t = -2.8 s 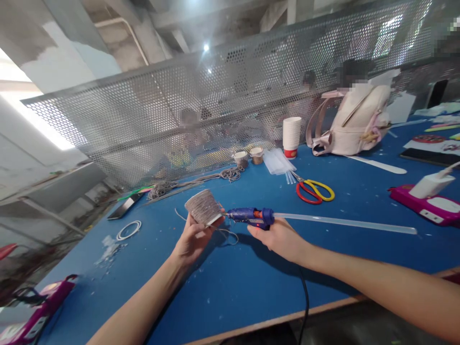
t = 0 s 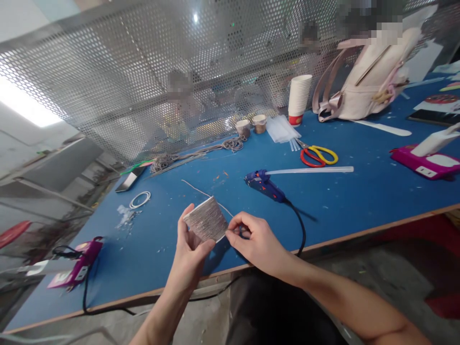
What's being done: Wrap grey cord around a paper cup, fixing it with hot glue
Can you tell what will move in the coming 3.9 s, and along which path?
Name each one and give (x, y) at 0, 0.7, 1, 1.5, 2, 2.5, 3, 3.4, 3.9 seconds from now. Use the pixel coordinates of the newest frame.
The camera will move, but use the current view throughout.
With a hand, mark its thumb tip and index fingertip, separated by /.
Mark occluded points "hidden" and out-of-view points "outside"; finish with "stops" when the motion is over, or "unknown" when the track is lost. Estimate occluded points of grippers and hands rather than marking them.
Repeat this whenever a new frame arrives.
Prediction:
grey cord strand: (228, 218) (230, 218) (230, 219) (231, 221) (228, 237) stops
right hand: (228, 234)/(231, 237) (231, 233)/(234, 238) (230, 235)/(232, 239) (229, 236)/(233, 240) (230, 239)/(233, 243) (233, 238)/(236, 242) (232, 238)/(235, 241) (234, 237)/(235, 247) (235, 236)/(235, 246)

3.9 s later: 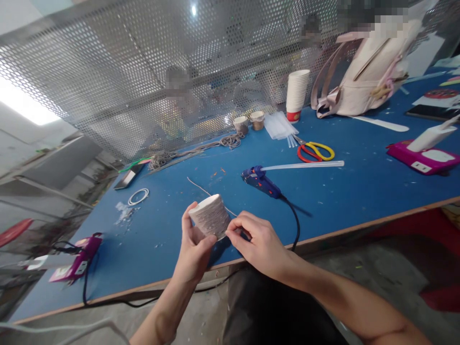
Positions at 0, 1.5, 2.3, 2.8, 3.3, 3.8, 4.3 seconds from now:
cord-wrapped paper cup: (210, 217) (214, 216) (202, 198) (193, 176) (199, 171) (201, 174) (204, 175)
blue hot glue gun: (260, 180) (260, 180) (260, 180) (258, 177) (242, 181) (244, 183) (242, 187)
grey cord strand: (227, 232) (227, 232) (228, 206) (223, 211) (225, 207) stops
left hand: (216, 234)/(197, 205) (219, 233)/(204, 201) (204, 210)/(198, 189) (195, 186)/(185, 169) (205, 178)/(192, 166) (207, 181)/(193, 171) (211, 182)/(197, 173)
right hand: (230, 231)/(230, 241) (230, 231)/(233, 238) (236, 210)/(233, 210) (264, 181)/(267, 179) (246, 186)/(246, 187) (243, 192)/(251, 194) (241, 196)/(248, 199)

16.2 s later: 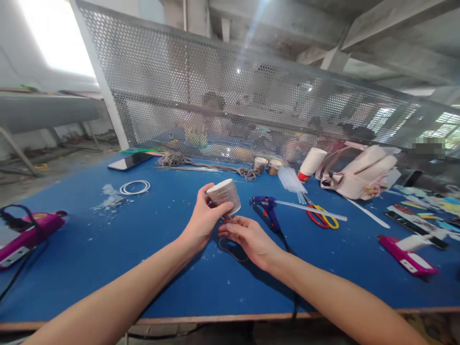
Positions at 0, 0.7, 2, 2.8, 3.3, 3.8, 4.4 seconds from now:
cord-wrapped paper cup: (224, 196) (229, 208) (230, 207) (229, 205) (229, 203) stops
grey cord strand: (225, 235) (244, 234) (245, 234) (244, 233) (243, 230) stops
left hand: (233, 204)/(215, 186) (238, 211)/(225, 202) (237, 209)/(229, 202) (234, 207)/(231, 199) (231, 206)/(228, 197) stops
right hand: (224, 225)/(227, 226) (241, 220)/(239, 227) (244, 218)/(247, 225) (245, 215)/(248, 223) (245, 214)/(246, 222) (242, 217)/(243, 226) (242, 217)/(244, 225)

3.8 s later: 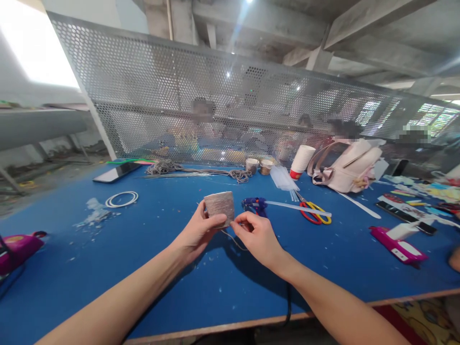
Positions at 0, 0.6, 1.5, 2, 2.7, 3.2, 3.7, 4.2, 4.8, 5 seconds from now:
cord-wrapped paper cup: (220, 207) (219, 206) (220, 207) (211, 203) stops
blue hot glue gun: (255, 205) (255, 205) (255, 205) (255, 205) (253, 207) (253, 221) (248, 227) (243, 231) (250, 225) (249, 229)
grey cord strand: (232, 237) (231, 236) (231, 234) (221, 243) (225, 245) stops
left hand: (229, 215)/(221, 200) (224, 215)/(219, 199) (219, 213)/(218, 196) (214, 209)/(207, 188) (212, 213)/(205, 189) (211, 207)/(201, 194) (215, 208)/(208, 203) (215, 208)/(206, 205) (213, 209)/(207, 199) (213, 209)/(207, 194)
right hand: (233, 222)/(234, 230) (233, 221)/(235, 230) (233, 220)/(234, 228) (222, 287)/(221, 271) (249, 214)/(249, 215) (247, 232)/(249, 235) (242, 237)/(245, 241) (237, 243)/(238, 244) (243, 237)/(247, 241) (242, 239)/(247, 244)

